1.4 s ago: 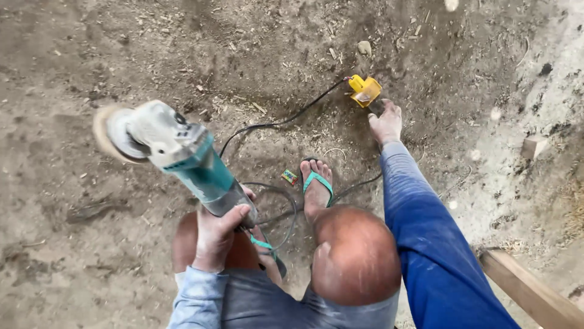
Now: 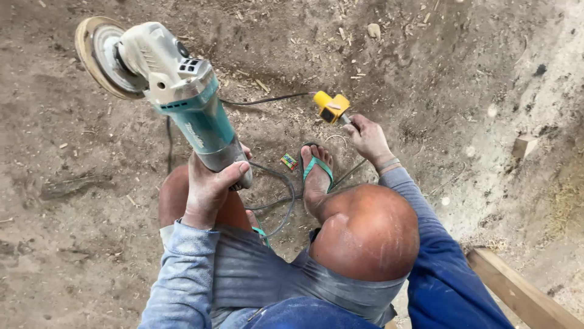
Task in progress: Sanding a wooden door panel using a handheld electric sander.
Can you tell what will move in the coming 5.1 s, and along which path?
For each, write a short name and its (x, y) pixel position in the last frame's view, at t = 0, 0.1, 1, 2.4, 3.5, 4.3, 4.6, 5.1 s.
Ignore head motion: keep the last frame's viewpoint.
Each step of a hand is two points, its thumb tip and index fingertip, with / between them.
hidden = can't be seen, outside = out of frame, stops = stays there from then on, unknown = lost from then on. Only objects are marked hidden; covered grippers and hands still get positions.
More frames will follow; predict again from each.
teal and silver electric sander: (187, 102) (186, 102) (221, 87) (101, 76) outside hidden outside outside
yellow extension socket with plug: (333, 108) (313, 117) (291, 122) (289, 85) (282, 111) stops
left hand: (246, 164)/(236, 140) (245, 165)/(233, 141) (238, 159)/(224, 129) (197, 133)/(182, 98) outside unknown
right hand: (347, 127)/(350, 124) (335, 131)/(336, 127) (309, 129)/(304, 123) (305, 95)/(302, 103) (425, 304)/(385, 320) unknown

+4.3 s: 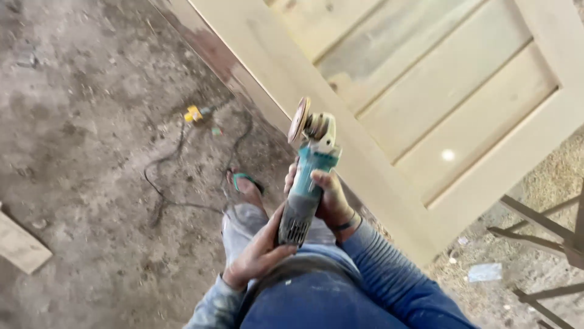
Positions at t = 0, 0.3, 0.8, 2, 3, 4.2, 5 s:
teal and silver electric sander: (315, 163) (414, 184) (481, 180) (441, 119) (391, 112) (435, 164) (424, 153)
left hand: (294, 250)/(290, 203) (376, 264)/(373, 220) (389, 259)/(397, 232) (363, 151)/(341, 142) (366, 155)/(343, 142) (354, 161)/(339, 146) (398, 197)/(374, 191)
right hand: (316, 171)/(295, 160) (426, 193)/(396, 183) (496, 187)/(456, 174) (436, 134)/(451, 116) (385, 128)/(400, 104) (435, 180)/(445, 156) (428, 170)/(435, 145)

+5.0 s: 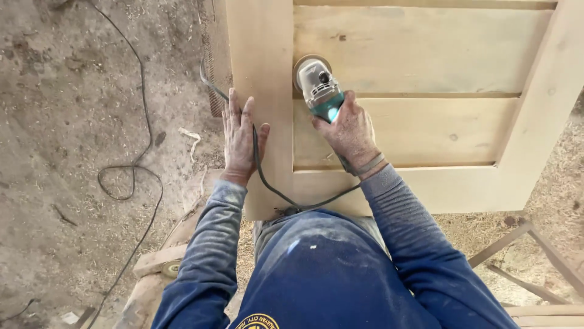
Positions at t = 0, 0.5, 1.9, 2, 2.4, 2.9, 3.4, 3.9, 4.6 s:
teal and silver electric sander: (327, 103) (365, 119) (544, 38) (539, 59) (514, 118) (449, 111) (363, 102) (358, 87) (506, 99)
left hand: (268, 128)/(250, 100) (272, 137)/(259, 108) (527, 110)/(508, 52) (529, 123)/(520, 65) (500, 169)/(484, 113) (450, 167)/(422, 118) (393, 157)/(359, 119) (391, 137)/(370, 114) (503, 154)/(475, 100)
right hand: (315, 123)/(343, 106) (352, 134)/(381, 119) (524, 42)/(538, 57) (518, 61)/(536, 73) (498, 118)/(514, 125) (431, 116)/(455, 117) (349, 115)/(379, 102) (348, 104)/(377, 85) (486, 103)/(508, 105)

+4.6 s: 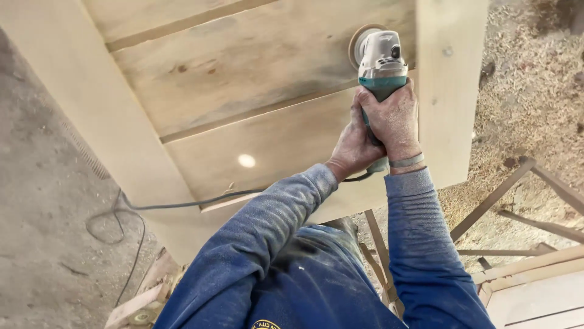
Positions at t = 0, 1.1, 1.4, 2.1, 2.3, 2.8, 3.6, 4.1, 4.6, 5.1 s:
teal and silver electric sander: (382, 80) (224, 85) (177, 93) (276, 68) (317, 58) (400, 29) (281, 33) (188, 62) (146, 54) (348, 5)
left hand: (394, 142)/(352, 89) (277, 140)/(229, 105) (246, 138)/(204, 114) (325, 123)/(280, 89) (351, 120)/(306, 76) (398, 103)/(363, 36) (318, 99)/(266, 53) (243, 122)/(189, 82) (220, 101)/(172, 77) (373, 81)/(318, 23)
right hand: (362, 90)/(392, 83) (210, 108)/(242, 84) (170, 119)/(193, 84) (261, 89)/(295, 65) (297, 75)/(332, 55) (376, 37)/(408, 31) (263, 54)/(300, 37) (175, 85)/(208, 59) (143, 83)/(171, 45) (326, 22)/(366, 11)

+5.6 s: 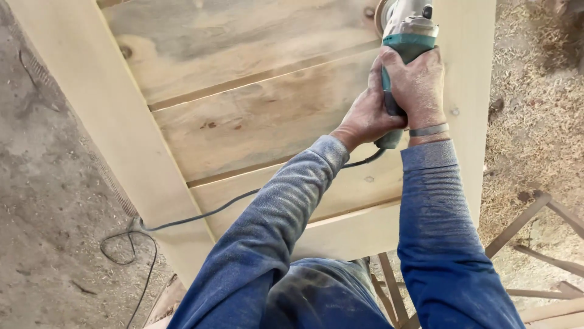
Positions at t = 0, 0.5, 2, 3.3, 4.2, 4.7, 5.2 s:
teal and silver electric sander: (409, 40) (299, 47) outside (161, 86) (172, 60) (183, 122) (285, 88)
left hand: (407, 118)/(372, 51) (337, 118)/(288, 72) (357, 68)/(296, 9) (221, 130)/(173, 104) (230, 121)/(170, 83) (247, 160)/(200, 138) (320, 138)/(303, 111)
right hand: (386, 51)/(418, 52) (284, 67)/(320, 49) (305, 7)/outside (158, 112)/(189, 80) (166, 81)/(201, 57) (171, 142)/(200, 112) (263, 108)/(291, 85)

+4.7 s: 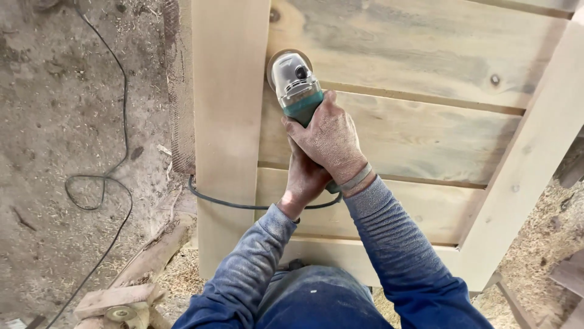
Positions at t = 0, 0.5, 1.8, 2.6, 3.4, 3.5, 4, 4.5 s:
teal and silver electric sander: (302, 102) (412, 111) (471, 49) (531, 109) (387, 115) (359, 113) (291, 114) (316, 152)
left hand: (343, 162)/(304, 123) (422, 169)/(416, 139) (482, 126)/(441, 58) (514, 175)/(498, 105) (403, 187)/(367, 127) (383, 184)/(345, 127) (324, 182)/(285, 130) (347, 209)/(329, 175)
right hand: (288, 118)/(325, 101) (387, 122)/(416, 111) (444, 60)/(476, 60) (507, 112)/(526, 117) (364, 126)/(396, 121) (339, 125)/(373, 119) (274, 130)/(310, 120) (299, 170)/(335, 158)

